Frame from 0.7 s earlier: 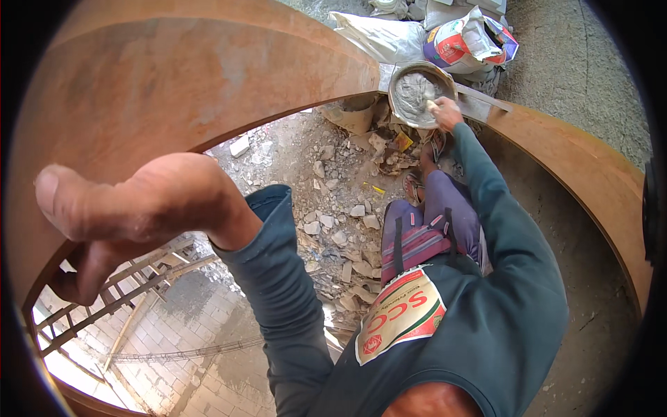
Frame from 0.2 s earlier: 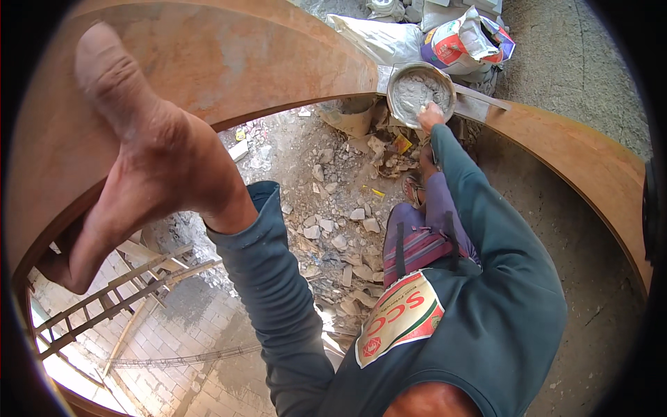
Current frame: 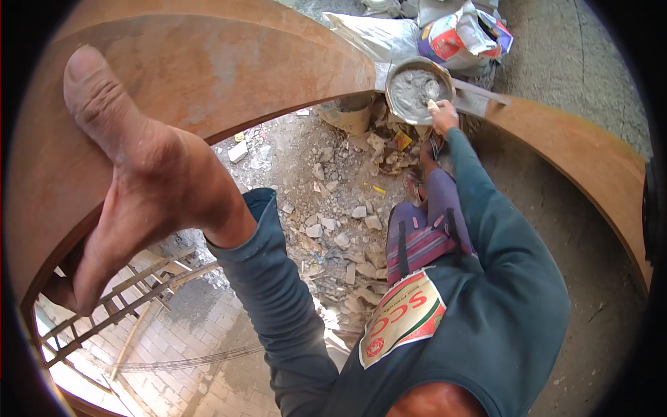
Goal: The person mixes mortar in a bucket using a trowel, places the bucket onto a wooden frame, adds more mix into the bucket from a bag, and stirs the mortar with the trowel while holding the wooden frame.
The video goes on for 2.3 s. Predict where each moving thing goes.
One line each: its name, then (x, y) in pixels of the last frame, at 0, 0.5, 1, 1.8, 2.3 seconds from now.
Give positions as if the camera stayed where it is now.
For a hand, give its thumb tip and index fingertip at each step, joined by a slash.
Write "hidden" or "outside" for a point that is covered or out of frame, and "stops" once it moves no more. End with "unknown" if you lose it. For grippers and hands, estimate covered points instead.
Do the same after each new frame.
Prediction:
left hand: (90, 61)/(41, 202) (98, 52)/(53, 222) (99, 39)/(52, 216) (97, 38)/(43, 213) (101, 34)/(43, 203)

